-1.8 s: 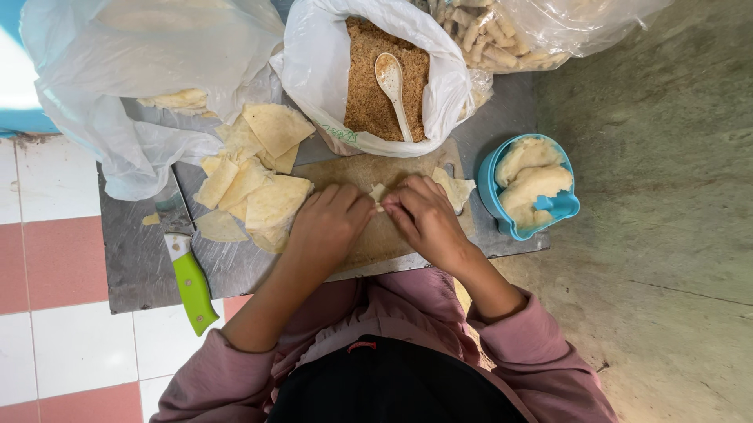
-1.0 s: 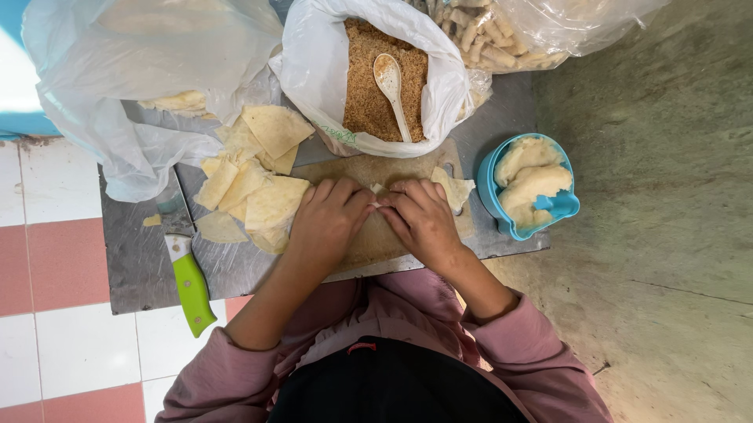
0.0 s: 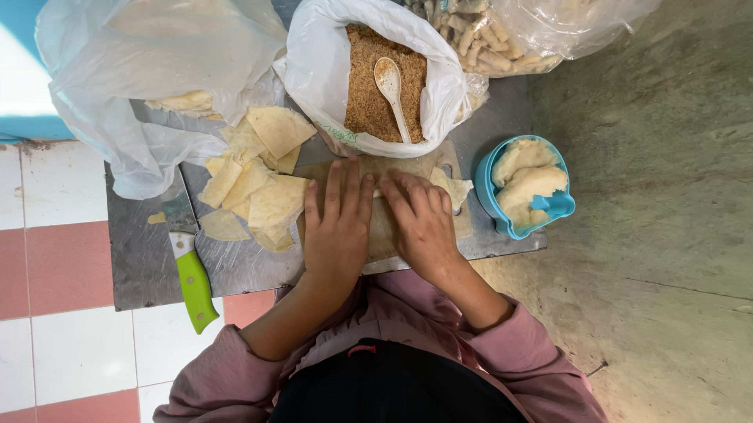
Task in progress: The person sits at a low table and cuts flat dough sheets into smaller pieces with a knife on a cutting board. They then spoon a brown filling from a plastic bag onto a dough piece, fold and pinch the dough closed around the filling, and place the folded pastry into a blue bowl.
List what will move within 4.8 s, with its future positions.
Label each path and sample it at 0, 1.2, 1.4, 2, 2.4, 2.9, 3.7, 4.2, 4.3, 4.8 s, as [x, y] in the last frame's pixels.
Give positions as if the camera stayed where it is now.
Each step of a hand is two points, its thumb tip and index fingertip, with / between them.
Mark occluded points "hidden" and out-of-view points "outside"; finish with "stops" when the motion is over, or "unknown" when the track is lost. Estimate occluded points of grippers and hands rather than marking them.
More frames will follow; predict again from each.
triangular dough wrapper: hidden hidden [257, 181] [270, 166] [281, 193] [366, 198] [433, 195] [384, 228] [381, 222] [376, 211]
thin dough wrapper piece: hidden hidden hidden hidden hidden [353, 197] [302, 194] [283, 199] stops
stack of cut dough wrappers: [245, 184] [247, 169] [254, 185] [256, 176] [274, 199] [237, 198] stops
left hand: [362, 211]/[364, 174] [251, 172]/[247, 162] [225, 184]/[246, 179] [239, 194]/[262, 174] [246, 195]/[268, 190] [357, 218]/[348, 178] [286, 189]/[280, 180] [384, 238]/[377, 224] [381, 216]/[383, 208] [356, 214]/[353, 206]
right hand: [399, 213]/[384, 179] outside [409, 142]/[408, 125] [286, 193]/[283, 184] [301, 170]/[299, 160] [373, 179]/[368, 173] [461, 169]/[460, 156] [398, 204]/[390, 183] [407, 199]/[401, 172] [446, 227]/[456, 207]

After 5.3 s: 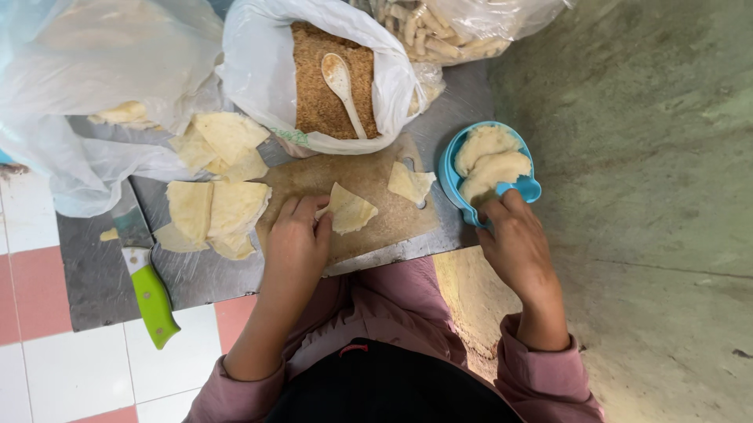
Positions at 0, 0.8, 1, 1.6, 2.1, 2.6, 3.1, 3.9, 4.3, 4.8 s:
white plastic spoon: [342, 89] [342, 89] [342, 89] [347, 92] [357, 101] [363, 110] [378, 182] [351, 231] [360, 110] [353, 96]
triangular dough wrapper: [349, 209] [338, 225] [341, 223] stops
left hand: [328, 216]/[325, 202] [320, 223]/[315, 216] [323, 227]/[317, 219] [323, 225]/[314, 229] [322, 223]/[315, 226] [323, 227]/[318, 224] [320, 232]/[312, 234] [326, 233]/[317, 231] [332, 233]/[329, 231] [341, 236]/[339, 229]
right hand: [480, 232]/[482, 217] [371, 234]/[331, 201] [383, 227]/[350, 195] [379, 140]/[388, 132] [390, 119]/[394, 112] [400, 104]/[393, 101] [422, 175]/[413, 174] [394, 263]/[379, 246] [396, 127]/[389, 114] [370, 228]/[381, 220]

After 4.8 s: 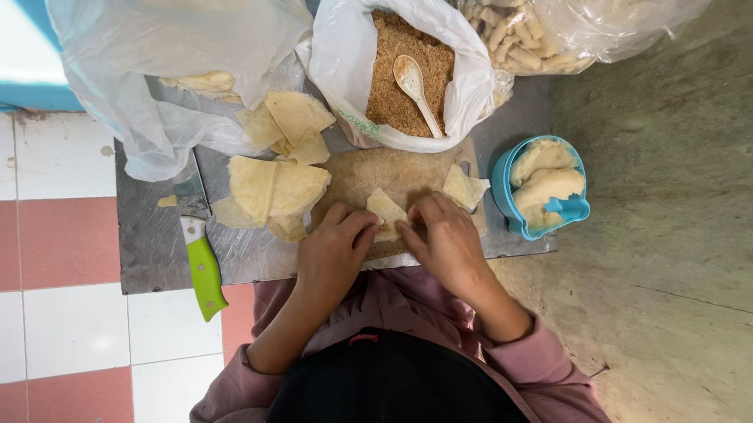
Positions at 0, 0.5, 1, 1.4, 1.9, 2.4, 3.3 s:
right hand: [404, 223]/[416, 217] [409, 225]/[420, 218] [406, 227]/[414, 223] [401, 224]/[402, 211] [397, 252]/[386, 231] [386, 224]/[389, 221] [386, 219]/[389, 209]

